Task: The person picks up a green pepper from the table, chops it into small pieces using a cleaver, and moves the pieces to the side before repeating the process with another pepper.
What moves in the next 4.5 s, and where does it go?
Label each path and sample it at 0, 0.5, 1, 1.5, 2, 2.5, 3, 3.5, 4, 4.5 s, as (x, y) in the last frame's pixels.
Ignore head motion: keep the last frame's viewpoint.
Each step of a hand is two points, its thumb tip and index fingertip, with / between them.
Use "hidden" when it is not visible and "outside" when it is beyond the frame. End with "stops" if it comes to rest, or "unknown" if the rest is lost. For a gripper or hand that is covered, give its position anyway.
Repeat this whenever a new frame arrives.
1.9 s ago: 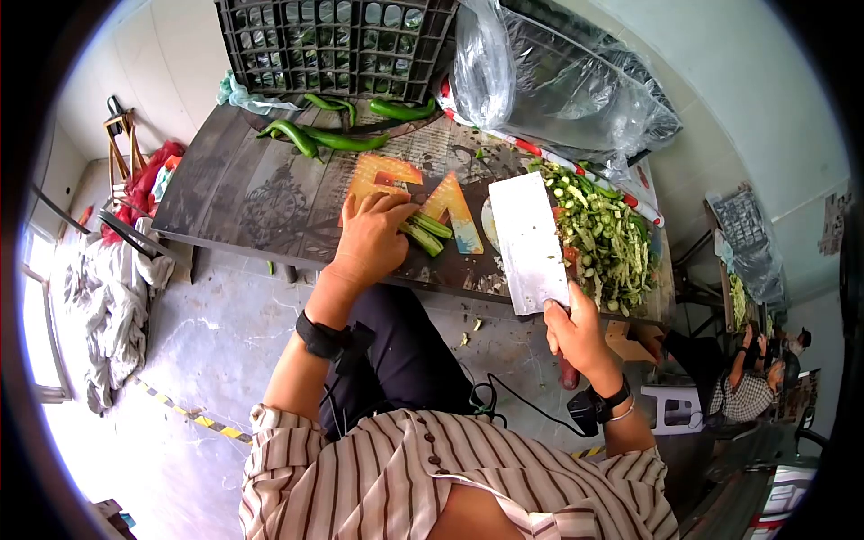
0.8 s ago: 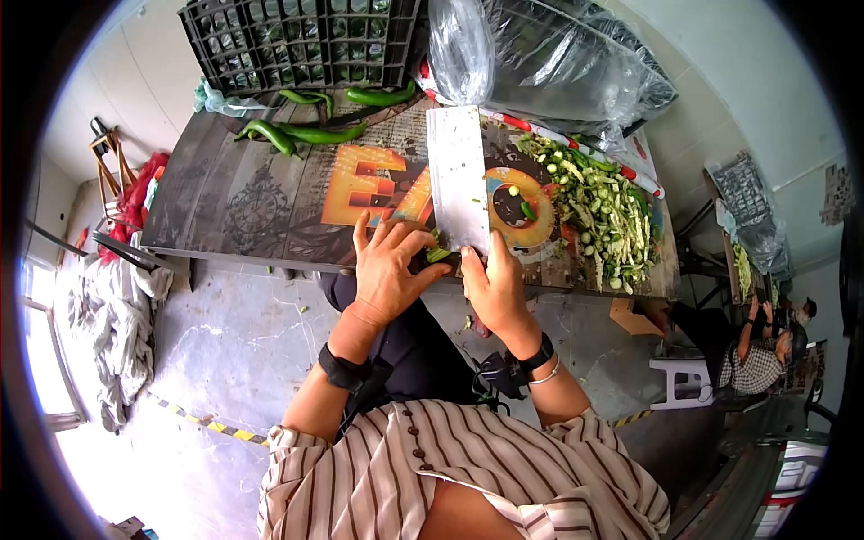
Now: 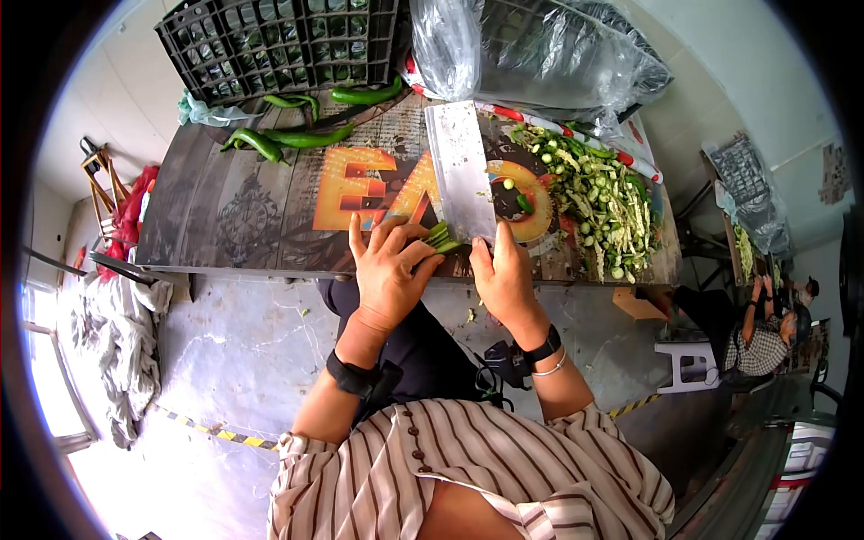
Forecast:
cleaver with red-brown handle: (460, 174) (531, 166) (451, 181) (473, 186) (554, 182) (546, 192) (519, 216) (536, 223) (535, 227) (527, 231)
left hand: (436, 255)/(428, 250) (435, 255)/(430, 251) (435, 255)/(430, 251) (436, 256)/(431, 251) (437, 253)/(432, 249) (436, 253)/(429, 248) (431, 251)/(424, 246) (426, 253)/(419, 224) (438, 246)/(433, 215) (426, 236)/(433, 217)
right hand: (473, 236)/(488, 236) (523, 229)/(531, 233) (468, 242)/(481, 237) (487, 246)/(502, 248) (544, 244)/(550, 239) (539, 240)/(543, 240) (522, 254)/(526, 257) (539, 263)/(545, 268) (536, 270)/(545, 277) (530, 274)/(536, 280)

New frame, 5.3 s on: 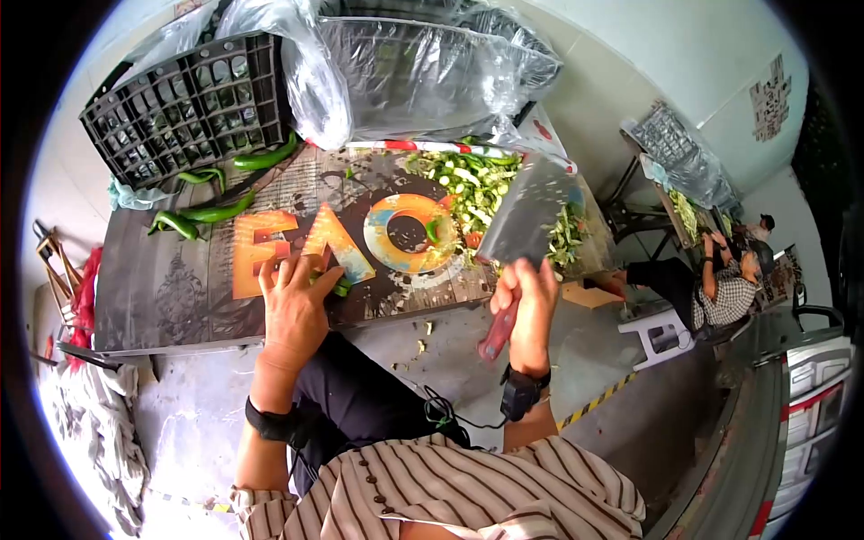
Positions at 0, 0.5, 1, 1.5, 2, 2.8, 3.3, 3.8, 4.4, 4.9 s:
cleaver with red-brown handle: (524, 219) (519, 221) (505, 220) (470, 224) (422, 201) (276, 248) (273, 257) (265, 244) (283, 249) (278, 239)
bunch of green pepper strips: (332, 282) (318, 278) (304, 278) (287, 285) stops
left hand: (316, 289)/(336, 267) (306, 309)/(327, 289) (297, 303)/(300, 286) (271, 301)/(275, 283) (278, 291)/(272, 286) stops
right hand: (520, 258)/(523, 261) (514, 259)/(518, 267) (500, 260)/(505, 267) (471, 270)/(475, 271) (435, 259)/(434, 248) (326, 270)/(329, 256) (322, 273)/(323, 257) (312, 268)/(320, 253) (330, 271)/(341, 259) (324, 264)/(339, 253)

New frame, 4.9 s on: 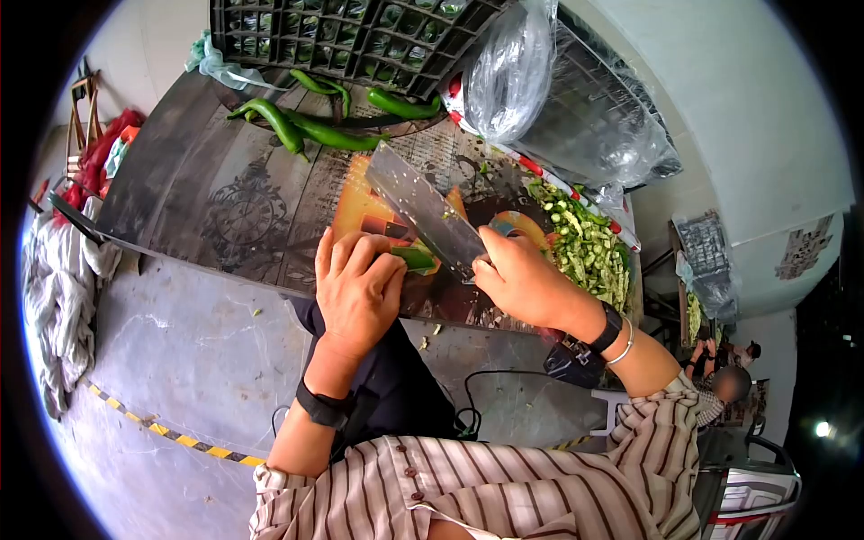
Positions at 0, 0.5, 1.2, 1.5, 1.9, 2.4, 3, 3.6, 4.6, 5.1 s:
cleaver with red-brown handle: (425, 209) (420, 218) (406, 203) (419, 215) (409, 215) (424, 192) (415, 216) (408, 220) (415, 211) (402, 206)
right hand: (474, 261)/(489, 256) (469, 269)/(484, 264) (450, 251)/(462, 243) (466, 265)/(482, 258) (451, 269)/(469, 263) (452, 242)/(466, 238) (456, 269)/(471, 261) (453, 266)/(467, 259) (461, 263)/(475, 258) (444, 262)/(462, 260)

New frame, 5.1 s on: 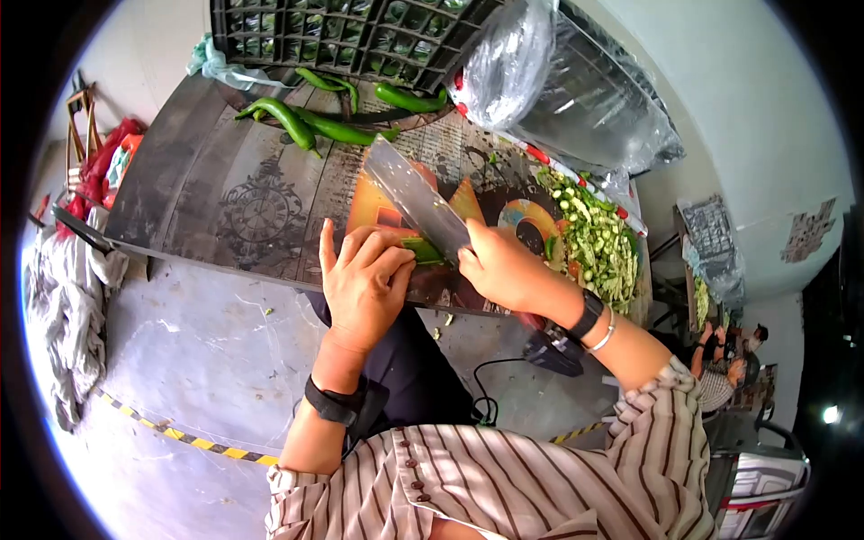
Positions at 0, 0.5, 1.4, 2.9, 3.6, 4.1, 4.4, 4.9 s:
cleaver with red-brown handle: (417, 197) (433, 198) (416, 187) (420, 215) (420, 199) (411, 214) (407, 214) (420, 185)
right hand: (460, 250)/(478, 248) (475, 248)/(491, 244) (454, 231)/(473, 228) (468, 262)/(483, 253) (461, 249)/(477, 243) (455, 259)/(470, 253) (454, 258)/(470, 250) (453, 235)/(465, 233)

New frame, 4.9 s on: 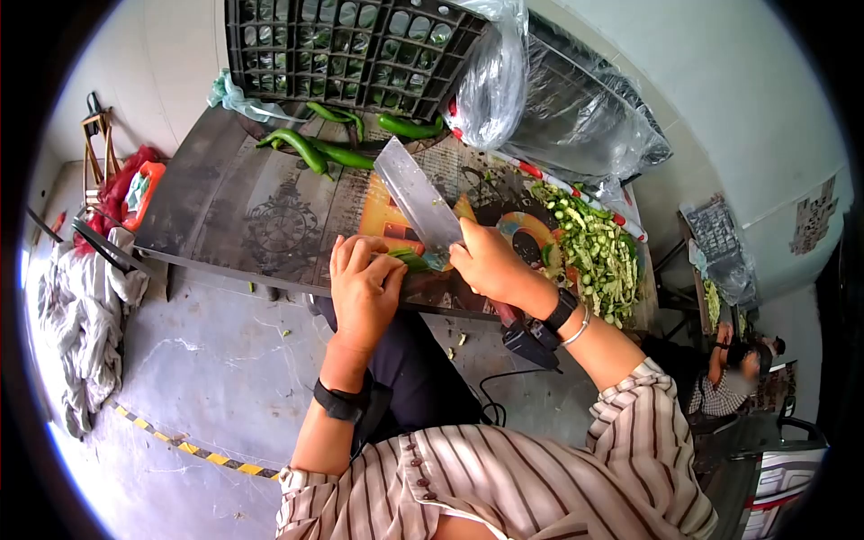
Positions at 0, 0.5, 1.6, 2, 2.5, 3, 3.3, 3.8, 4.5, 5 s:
cleaver with red-brown handle: (419, 200) (417, 220) (388, 198) (408, 217) (385, 204) (404, 225) (385, 214) (401, 207) (395, 218) (400, 210)
right hand: (449, 241)/(461, 240) (453, 260)/(470, 260) (425, 231)/(441, 225) (452, 257)/(464, 252) (421, 242)/(436, 236) (442, 266)/(459, 260) (432, 258)/(439, 252) (442, 250)/(459, 248) (436, 255)/(449, 252) (444, 254)/(451, 251)

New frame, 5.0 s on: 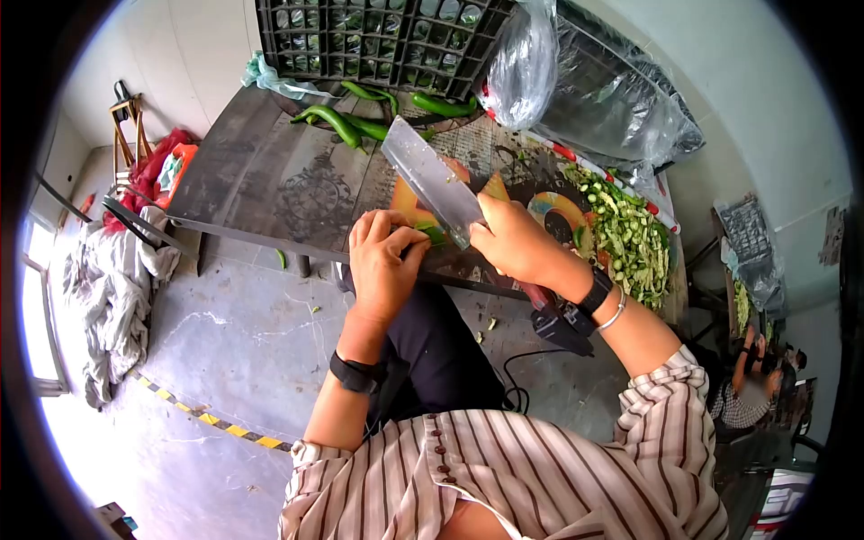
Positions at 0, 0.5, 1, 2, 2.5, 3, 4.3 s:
cleaver with red-brown handle: (432, 181) (423, 193) (419, 182) (420, 193) (414, 199) (415, 174) (406, 195)
right hand: (474, 225)/(482, 224) (464, 236)/(475, 231) (460, 224)/(473, 220) (464, 236)/(477, 232) (455, 239)/(467, 233) (453, 216)/(473, 217) (446, 237)/(460, 233)

